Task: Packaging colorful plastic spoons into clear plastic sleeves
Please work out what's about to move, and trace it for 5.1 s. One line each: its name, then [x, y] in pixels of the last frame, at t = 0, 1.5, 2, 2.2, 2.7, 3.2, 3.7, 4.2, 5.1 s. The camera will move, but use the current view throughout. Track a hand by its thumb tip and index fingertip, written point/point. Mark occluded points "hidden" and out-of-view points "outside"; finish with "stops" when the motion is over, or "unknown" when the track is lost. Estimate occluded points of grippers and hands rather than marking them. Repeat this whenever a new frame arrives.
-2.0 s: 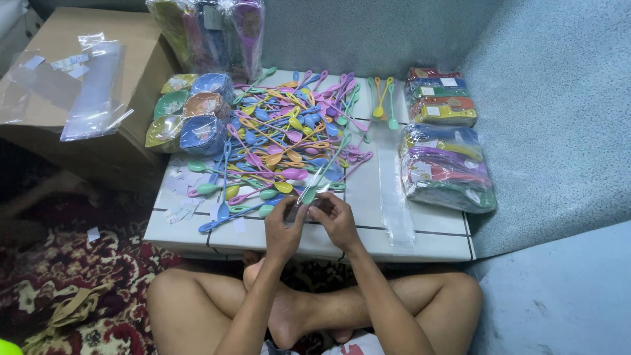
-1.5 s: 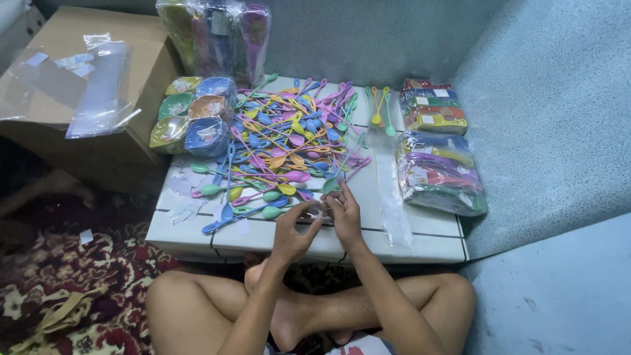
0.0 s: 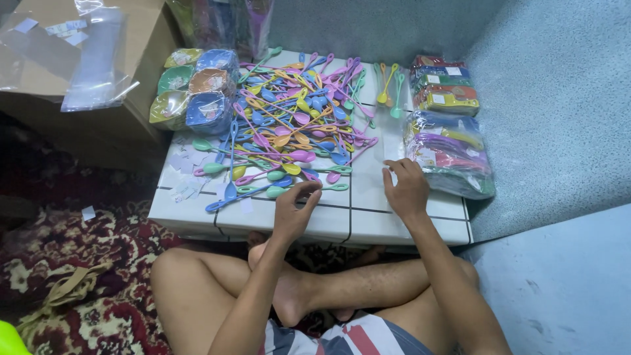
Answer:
pink plastic spoon: hidden hidden [344, 143] [337, 156] [332, 173] [346, 164] [363, 171] [351, 173] [350, 177]
clear plastic sleeve: [393, 168] [317, 178] [283, 169] [274, 164] [272, 168] [280, 176] [282, 171] [275, 168] [267, 163]
left hand: [321, 191]/[320, 184] [312, 188]/[308, 183] [316, 187]/[312, 184] [315, 184]/[310, 185] [310, 187]/[305, 184] [325, 194]/[321, 188] [319, 191]/[316, 186] [309, 185]/[311, 181] [302, 185]/[300, 177]
right hand: [386, 168]/[386, 164] [355, 174]/[353, 170] [375, 171]/[372, 169] [376, 172]/[371, 170] [339, 178]/[337, 176] [318, 196]/[317, 195] [331, 187]/[327, 183] [358, 175]/[357, 176] [355, 178]/[371, 165]

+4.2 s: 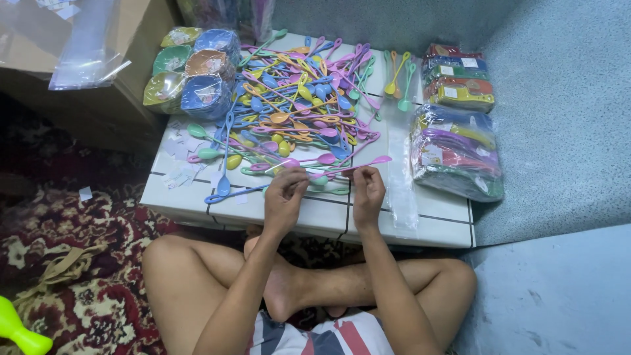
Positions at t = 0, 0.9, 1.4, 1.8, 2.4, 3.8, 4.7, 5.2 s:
pink plastic spoon: [352, 169] [350, 173] [352, 173] [354, 175] [353, 174] [347, 176] [298, 179] [294, 168]
clear plastic sleeve: [271, 160] [263, 154] [263, 156] [265, 158] [267, 156] [265, 159] [276, 174] [279, 158]
left hand: [306, 179]/[308, 175] [298, 179]/[297, 170] [301, 176]/[299, 170] [310, 179]/[308, 173] [304, 178]/[306, 171] [303, 177]/[305, 170] [289, 172]/[285, 162] [327, 195]/[314, 166]
right hand: [359, 171]/[357, 172] [355, 174]/[373, 161] [357, 175]/[369, 172] [357, 176]/[367, 174] [359, 175]/[372, 167] [349, 179]/[352, 172] [338, 179]/[340, 179] [327, 187]/[327, 190]

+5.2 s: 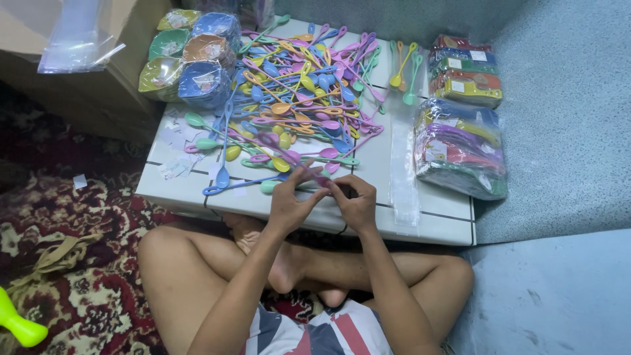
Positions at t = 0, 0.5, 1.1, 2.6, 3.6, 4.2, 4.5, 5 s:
pink plastic spoon: [296, 162] [290, 149] [299, 146] [330, 148] [333, 149] [342, 149] [355, 129] [402, 66]
clear plastic sleeve: [281, 151] [280, 135] [286, 125] [330, 136] [335, 146] [342, 148] [355, 129] [401, 68]
left hand: [330, 190]/[317, 161] [310, 180]/[280, 148] [311, 181]/[286, 146] [326, 192]/[325, 177] [324, 188]/[320, 175] [319, 186]/[321, 178] [326, 199]/[317, 158] [311, 179]/[308, 163]
right hand: [330, 182]/[330, 185] [325, 183]/[326, 178] [321, 184]/[322, 172] [327, 183]/[326, 168] [326, 187]/[323, 175] [321, 188]/[320, 181] [335, 166]/[346, 163] [394, 93]/[406, 83]

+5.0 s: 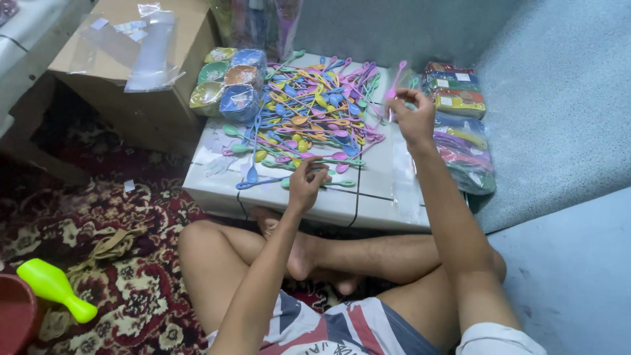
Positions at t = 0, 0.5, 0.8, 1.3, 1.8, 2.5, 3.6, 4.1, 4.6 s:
clear plastic sleeve: hidden hidden hidden [400, 163] [401, 164] [299, 146] [283, 123] [293, 129] [297, 136]
left hand: [326, 171]/[323, 160] [328, 171]/[324, 161] [336, 178]/[331, 170] [335, 183]/[333, 170] [330, 179]/[330, 167] [311, 165]/[312, 154] [310, 164]/[292, 156] [314, 162]/[304, 157] [315, 160]/[298, 151]
right hand: [389, 100]/[398, 93] [408, 124]/[415, 118] [392, 177]/[391, 159] [394, 191]/[394, 179] [386, 185]/[398, 174] [287, 153]/[286, 148] [335, 140]/[331, 134] [350, 141]/[350, 137] [351, 152]/[352, 155]

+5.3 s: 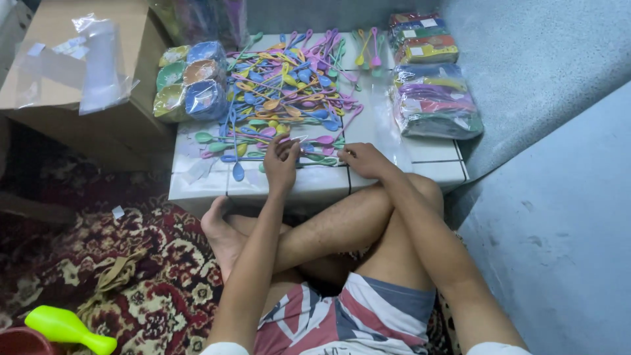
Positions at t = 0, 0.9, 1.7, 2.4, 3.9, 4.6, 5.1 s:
pink plastic spoon: [323, 146] [323, 118] [305, 116] [312, 123] [306, 123] [313, 104] [330, 99]
clear plastic sleeve: [286, 123] [278, 104] [265, 102] [262, 101] [258, 93] [310, 85] [334, 89]
left hand: [298, 144]/[289, 134] [295, 124]/[272, 112] [282, 123]/[265, 117] [284, 122]/[279, 115] [289, 122]/[274, 117] [330, 141]/[309, 109] [320, 138]/[305, 114]
right hand: [339, 152]/[342, 162] [347, 120]/[346, 126] [323, 116]/[326, 125] [338, 126]/[330, 126] [322, 128]/[315, 126] [314, 116]/[316, 107] [321, 103]/[317, 91]

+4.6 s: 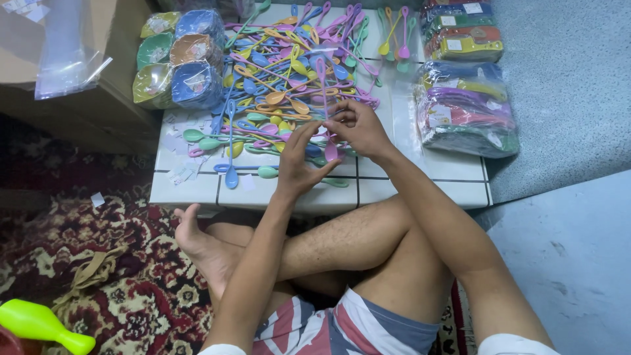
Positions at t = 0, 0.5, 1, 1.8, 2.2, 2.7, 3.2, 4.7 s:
pink plastic spoon: [326, 110] [348, 106] [335, 94] [340, 97] [321, 94] [315, 82] [407, 20] [394, 32]
clear plastic sleeve: [324, 87] [353, 93] [338, 82] [344, 85] [321, 98] [315, 84] [405, 31] [393, 35]
clear plastic sleeve: hidden hidden hidden hidden hidden hidden [410, 140] [344, 121]
left hand: [342, 159]/[321, 119] [330, 150]/[315, 122] [327, 146]/[310, 118] [325, 145]/[322, 129] [316, 141]/[304, 119] [311, 137]/[302, 116] [317, 142]/[307, 118] [334, 152]/[328, 127]
right hand: [326, 124]/[328, 111] [336, 111]/[332, 94] [320, 129]/[322, 137] [329, 116]/[333, 107] [314, 134]/[315, 123] [314, 132]/[311, 115] [424, 51]/[455, 40] [351, 129]/[351, 126]

